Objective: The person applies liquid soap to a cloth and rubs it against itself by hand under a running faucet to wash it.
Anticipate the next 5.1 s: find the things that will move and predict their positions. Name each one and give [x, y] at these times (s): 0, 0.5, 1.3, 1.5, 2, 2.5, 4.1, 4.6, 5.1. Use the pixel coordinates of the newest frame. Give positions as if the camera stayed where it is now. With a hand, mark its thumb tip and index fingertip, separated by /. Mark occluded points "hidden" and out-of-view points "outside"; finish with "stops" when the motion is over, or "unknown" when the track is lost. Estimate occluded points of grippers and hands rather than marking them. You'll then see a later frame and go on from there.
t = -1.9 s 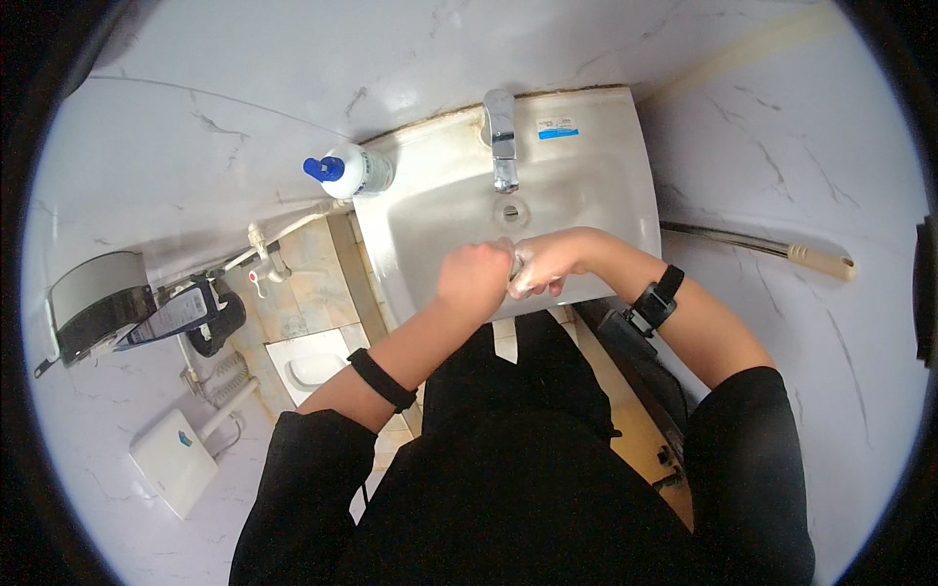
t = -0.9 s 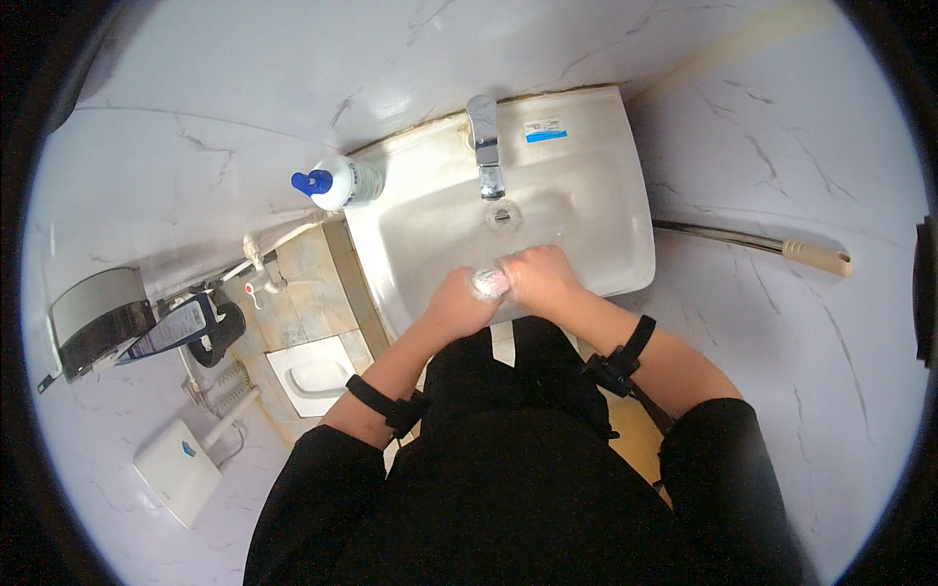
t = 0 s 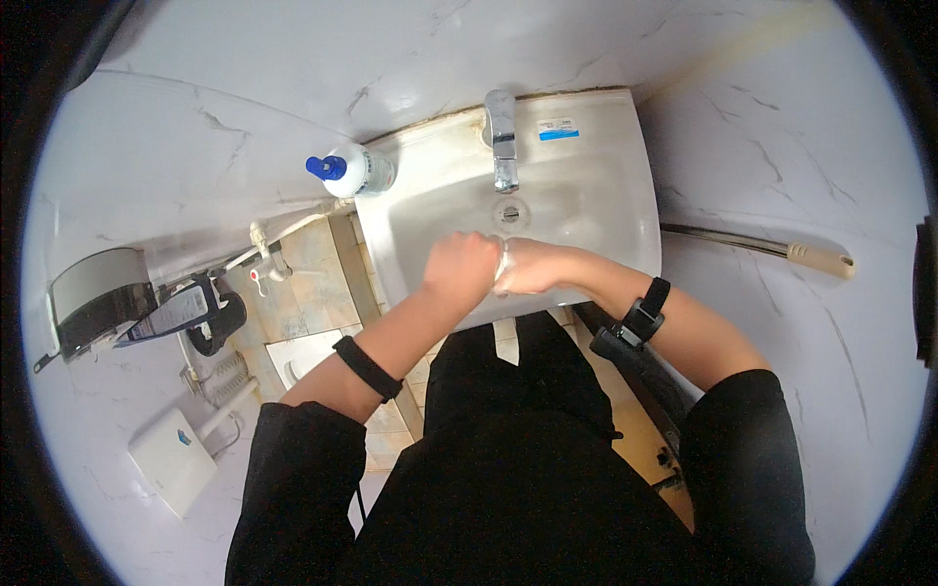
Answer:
small gray and pink cloth: [503, 264] [502, 263] [502, 266] [502, 265] [495, 275] [484, 265] [432, 292] [432, 304] [434, 302]
left hand: [482, 264]/[483, 262] [512, 293]/[508, 298] [482, 266]/[481, 264] [485, 271]/[479, 266] [505, 291]/[495, 291] [503, 291]/[484, 292] [457, 306]/[448, 313] [454, 319]/[448, 322] [454, 314]/[447, 312]
right hand: [500, 295]/[506, 291] [521, 262]/[523, 258] [494, 289]/[502, 291] [496, 279]/[506, 272] [515, 281]/[516, 275] [496, 256]/[499, 250] [554, 112]/[531, 131] [491, 199]/[492, 204] [472, 206]/[476, 211]

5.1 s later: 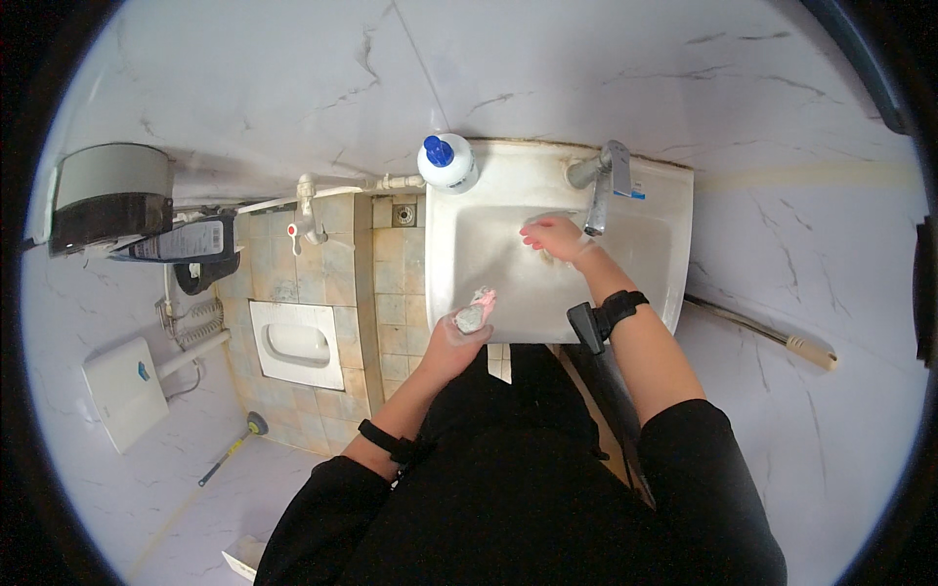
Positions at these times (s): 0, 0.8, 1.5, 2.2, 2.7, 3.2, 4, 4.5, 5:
small gray and pink cloth: [475, 311] [482, 322] [604, 305] [629, 310] [612, 295] [563, 262] [549, 255] [553, 268] [549, 261]
left hand: [493, 327]/[483, 324] [489, 335]/[477, 320] [584, 299]/[584, 277] [594, 236]/[590, 242] [587, 238]/[582, 245] [550, 257]/[545, 245] [553, 243]/[548, 246] [533, 226]/[539, 239] [538, 238]/[559, 246]
right hand: [524, 229]/[523, 235] [525, 218]/[515, 228] [619, 291]/[603, 284] [646, 304]/[633, 290] [630, 286]/[614, 274] [579, 252]/[568, 246] [557, 251]/[549, 251] [578, 249]/[569, 259] [572, 253]/[556, 259]

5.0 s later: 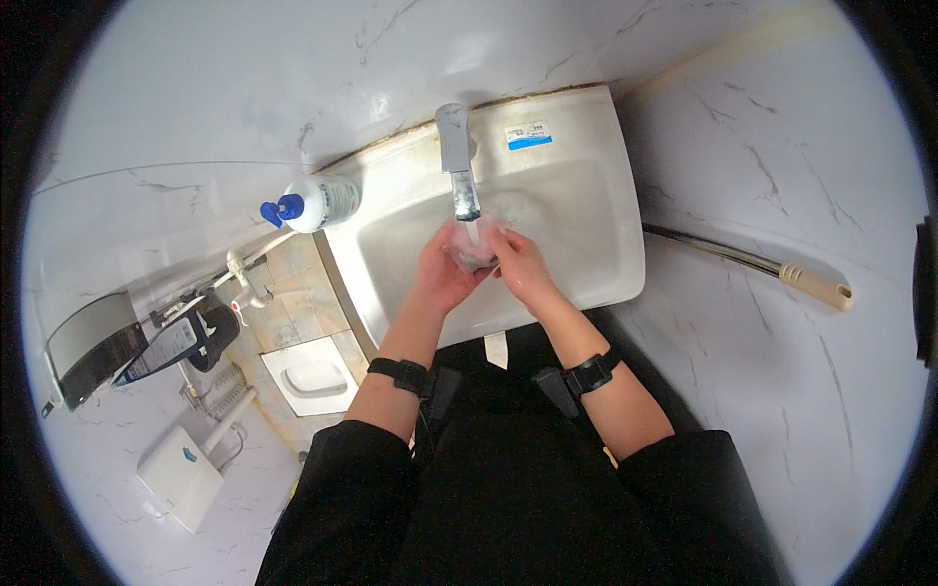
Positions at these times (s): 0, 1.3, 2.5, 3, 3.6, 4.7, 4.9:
small gray and pink cloth: [472, 246] [464, 238] [463, 253] [470, 235] [474, 247] [456, 238] [448, 268]
left hand: [453, 226]/[481, 224] [446, 235]/[447, 228] [440, 222]/[475, 222] [457, 227]/[475, 219] [461, 222]/[474, 208] [451, 224]/[470, 220] [440, 208]/[476, 207]
right hand: [490, 231]/[478, 241] [482, 199]/[458, 207] [479, 245]/[474, 231] [475, 217]/[479, 206] [481, 224]/[476, 226] [466, 234]/[473, 225] [461, 254]/[462, 245]

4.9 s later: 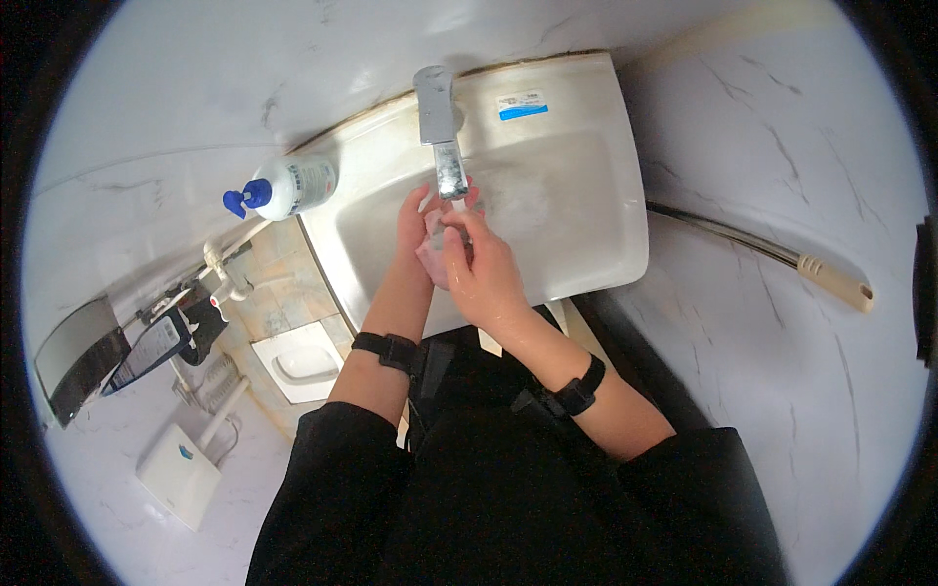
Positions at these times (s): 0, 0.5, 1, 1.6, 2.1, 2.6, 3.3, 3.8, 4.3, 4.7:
small gray and pink cloth: [437, 249] [462, 232] hidden hidden [462, 226] [456, 232] [447, 221] [444, 215] [455, 240] [471, 236]
left hand: [427, 184]/[467, 182] [446, 193]/[475, 181] [449, 195]/[482, 179] [457, 206]/[486, 199] [441, 197]/[472, 192] [436, 188]/[470, 172] [382, 235]/[410, 215] [418, 242]/[444, 236] [403, 214]/[454, 208] [442, 195]/[481, 193]
right hand: [451, 234]/[451, 224] [466, 236]/[471, 215] [434, 210]/[449, 206] [432, 187]/[446, 198] [460, 215]/[468, 210] [467, 207]/[476, 190] [447, 191]/[439, 193] [439, 187]/[446, 211] [465, 238]/[468, 227] [499, 205]/[496, 246]

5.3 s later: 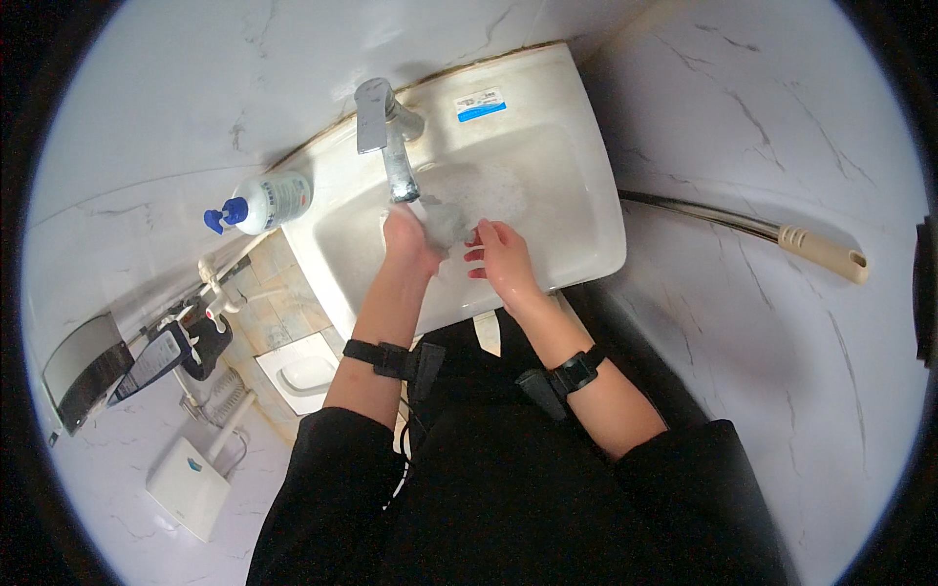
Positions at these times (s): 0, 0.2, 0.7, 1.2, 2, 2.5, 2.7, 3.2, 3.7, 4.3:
small gray and pink cloth: [443, 224] [433, 224] [427, 229] [404, 212] [449, 230] [447, 221] [422, 231] [416, 221] [412, 229] [436, 219]
left hand: [401, 193]/[429, 191] [383, 195]/[415, 197] [391, 222]/[401, 220] [369, 235]/[380, 235] [413, 214]/[437, 211] [425, 234]/[418, 207] [411, 235]/[397, 211] [385, 254]/[387, 241] [381, 215]/[419, 206] [406, 190]/[453, 180]
right hand: [482, 220]/[471, 232] [470, 206]/[460, 211] [434, 191]/[408, 207] [402, 198]/[416, 205] [446, 183]/[458, 181] [451, 182]/[427, 190] [432, 196]/[415, 199] [415, 192]/[412, 188] [427, 210]/[423, 208] [456, 218]/[469, 202]

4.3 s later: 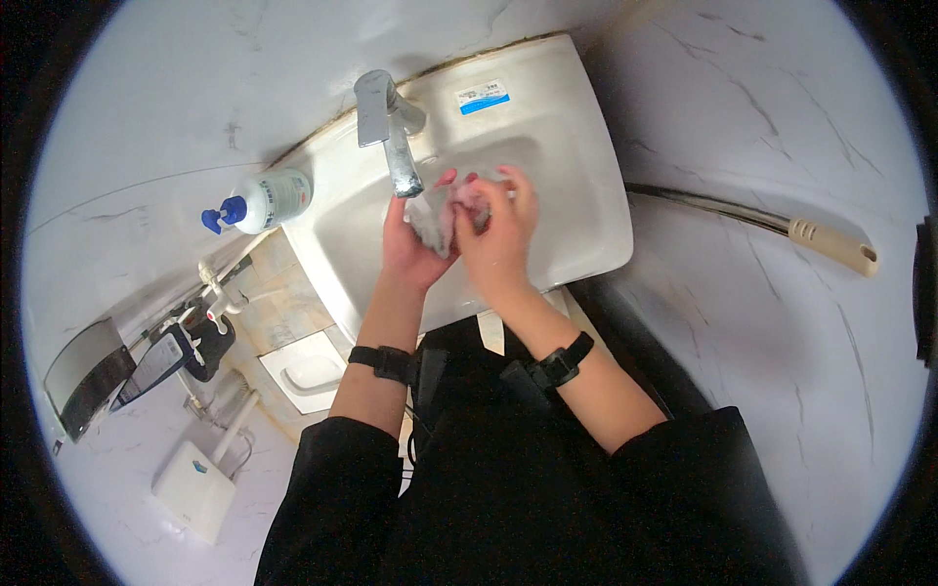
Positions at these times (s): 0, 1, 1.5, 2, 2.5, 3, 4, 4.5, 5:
small gray and pink cloth: [440, 214] [437, 221] [424, 209] [411, 217] [465, 199] [427, 226] [449, 240] [438, 239] [412, 213]
left hand: [408, 184]/[455, 174] [410, 183]/[426, 194] [397, 200]/[429, 188] [385, 200]/[415, 195] [439, 219]/[440, 203] [430, 241]/[403, 230] [425, 214]/[442, 207] [400, 210]/[424, 215] [372, 211]/[414, 201]
right hand: [460, 212]/[473, 195] [461, 209]/[456, 210] [411, 207]/[424, 202] [407, 206]/[422, 208] [461, 164]/[444, 172] [405, 207]/[411, 201] [467, 196]/[462, 202] [463, 176]/[438, 204] [392, 211]/[412, 198]

